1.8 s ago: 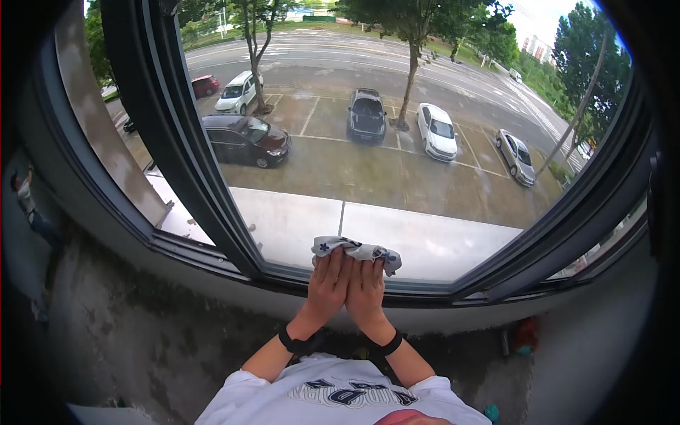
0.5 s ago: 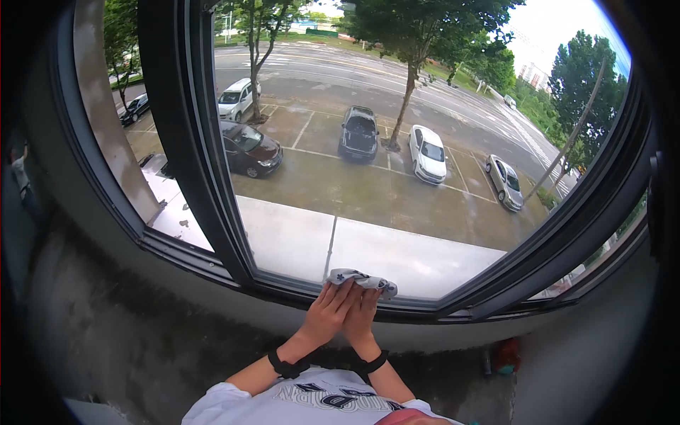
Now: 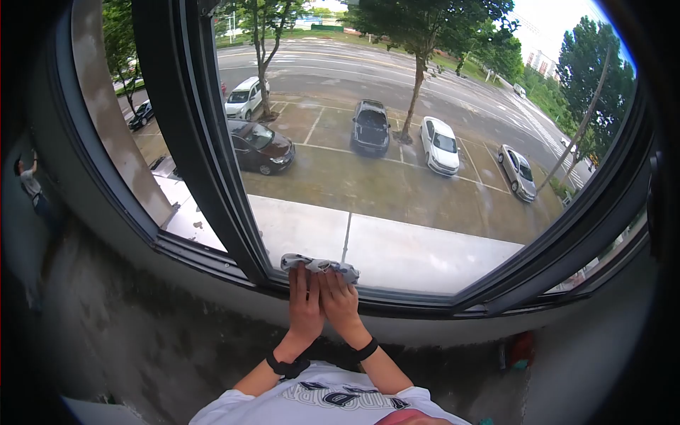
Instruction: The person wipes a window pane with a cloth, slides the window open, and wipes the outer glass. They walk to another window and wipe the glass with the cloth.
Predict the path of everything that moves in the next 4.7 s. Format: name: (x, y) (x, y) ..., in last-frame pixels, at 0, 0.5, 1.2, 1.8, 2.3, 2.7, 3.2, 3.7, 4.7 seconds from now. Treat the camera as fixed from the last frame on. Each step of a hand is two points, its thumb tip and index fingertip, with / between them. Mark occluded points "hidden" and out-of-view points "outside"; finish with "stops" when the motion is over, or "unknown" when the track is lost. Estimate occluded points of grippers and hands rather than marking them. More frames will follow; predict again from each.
grey cloth with dark flower pattern: (320, 267) (450, 284) (380, 277) (321, 265) (452, 294) (486, 266) (389, 245) (304, 270) (442, 264)
left hand: (320, 292)/(314, 270) (429, 316)/(447, 293) (360, 307)/(370, 287) (316, 294)/(316, 275) (425, 314)/(439, 302) (457, 295)/(472, 279) (362, 281)/(373, 259) (297, 298)/(296, 278) (420, 296)/(433, 274)
right hand: (324, 291)/(319, 274) (421, 297)/(452, 289) (359, 293)/(376, 280) (322, 290)/(320, 273) (424, 301)/(449, 294) (460, 277)/(491, 270) (359, 269)/(390, 250) (302, 290)/(299, 276) (415, 285)/(433, 268)

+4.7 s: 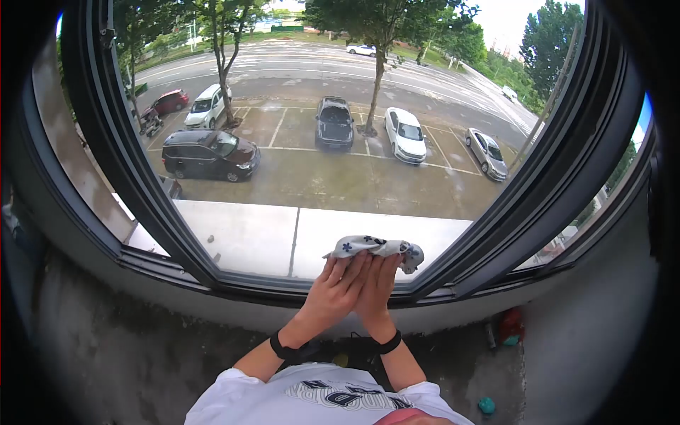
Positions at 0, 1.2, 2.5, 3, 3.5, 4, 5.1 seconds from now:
grey cloth with dark flower pattern: (376, 250) (331, 257) (349, 253) (426, 240) (295, 223) (285, 240) (342, 248)
left hand: (355, 286)/(364, 261) (308, 288)/(314, 266) (330, 282)/(337, 261) (390, 281)/(407, 259) (276, 266)/(280, 239) (270, 272)/(271, 249) (312, 285)/(323, 261)
right hand: (352, 274)/(366, 255) (312, 279)/(326, 261) (326, 282)/(344, 261) (386, 267)/(427, 247) (278, 265)/(289, 237) (275, 275)/(278, 251) (322, 283)/(338, 259)

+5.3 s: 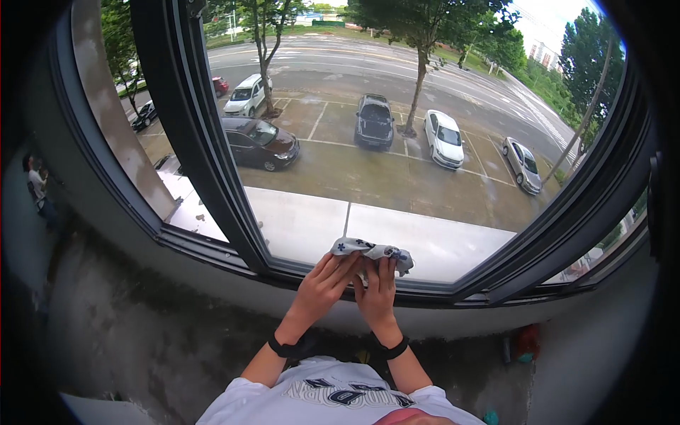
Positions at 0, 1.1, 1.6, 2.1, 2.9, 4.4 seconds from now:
grey cloth with dark flower pattern: (373, 253) (435, 237) (392, 245) (276, 249) (432, 273) hidden
left hand: (342, 279)/(358, 261) (410, 259)/(420, 247) (367, 266)/(373, 255) (266, 274)/(263, 258) (403, 296)/(414, 286) (190, 173)/(214, 173)
right hand: (358, 275)/(370, 259) (422, 261)/(436, 247) (380, 267)/(388, 251) (275, 272)/(269, 256) (410, 284)/(422, 277) unknown

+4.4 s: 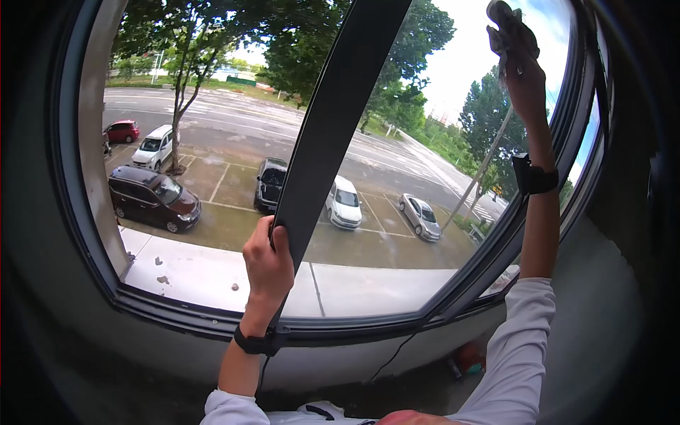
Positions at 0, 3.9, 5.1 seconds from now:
grey cloth with dark flower pattern: (511, 36) hidden (515, 162)
left hand: (281, 223)/(281, 226) (282, 227)/(274, 238) (280, 227)/(273, 238)
right hand: (502, 58)/(506, 35) (532, 118)/(541, 105) (525, 154)/(528, 136)

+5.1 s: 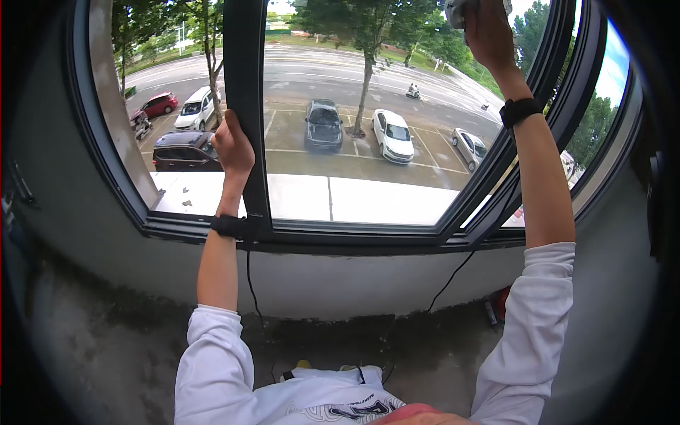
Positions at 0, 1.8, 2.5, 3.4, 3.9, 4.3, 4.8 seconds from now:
grey cloth with dark flower pattern: (463, 11) hidden hidden (454, 282) outside (464, 424) (469, 419)

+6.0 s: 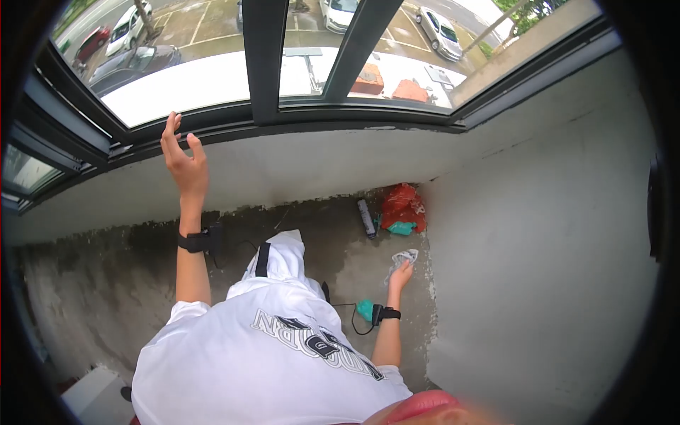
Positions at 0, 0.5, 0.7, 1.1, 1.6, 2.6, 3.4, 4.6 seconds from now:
grey cloth with dark flower pattern: (404, 260) (375, 66) (307, 88) (386, 109) (399, 110) (491, 81) (449, 87) (466, 85)
left hand: (188, 136)/(173, 112) (248, 63)/(254, 64) (245, 62)/(252, 65) (270, 61)/(272, 65) (308, 66)/(288, 69) (318, 74)/(296, 73) (318, 77)/(289, 76) (309, 76)/(278, 76)
right hand: (406, 261)/(409, 258) (375, 72)/(390, 50) (302, 99)/(286, 84) (378, 115)/(369, 99) (390, 117)/(387, 99) (481, 84)/(501, 75) (439, 89)/(460, 76) (459, 85)/(479, 76)

